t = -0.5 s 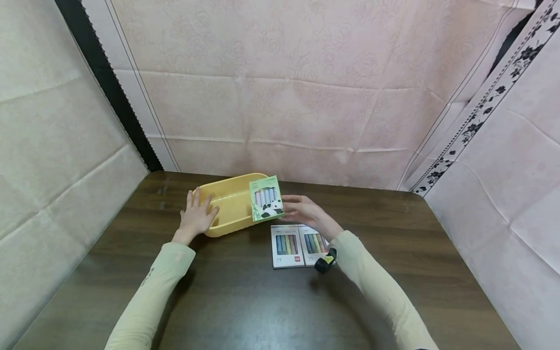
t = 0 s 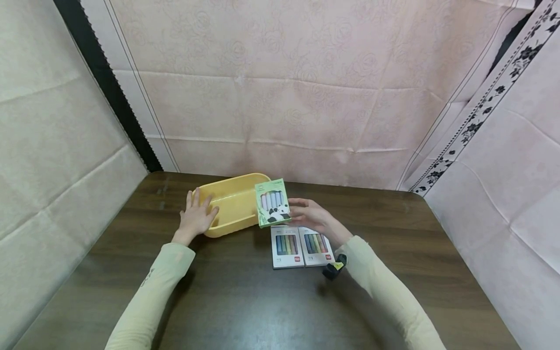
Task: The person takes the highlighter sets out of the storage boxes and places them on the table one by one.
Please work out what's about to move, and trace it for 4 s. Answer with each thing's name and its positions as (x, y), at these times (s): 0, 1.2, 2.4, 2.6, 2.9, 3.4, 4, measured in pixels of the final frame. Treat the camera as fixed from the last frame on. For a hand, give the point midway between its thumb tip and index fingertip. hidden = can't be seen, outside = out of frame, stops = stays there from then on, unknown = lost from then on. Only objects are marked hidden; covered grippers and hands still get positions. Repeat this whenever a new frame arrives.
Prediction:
green panda highlighter box: (273, 202) (294, 215) (323, 234) (327, 236) (331, 239) (338, 241) (345, 240)
right hand: (286, 206) (306, 221) (336, 240) (340, 242) (344, 244) (352, 246) (359, 244)

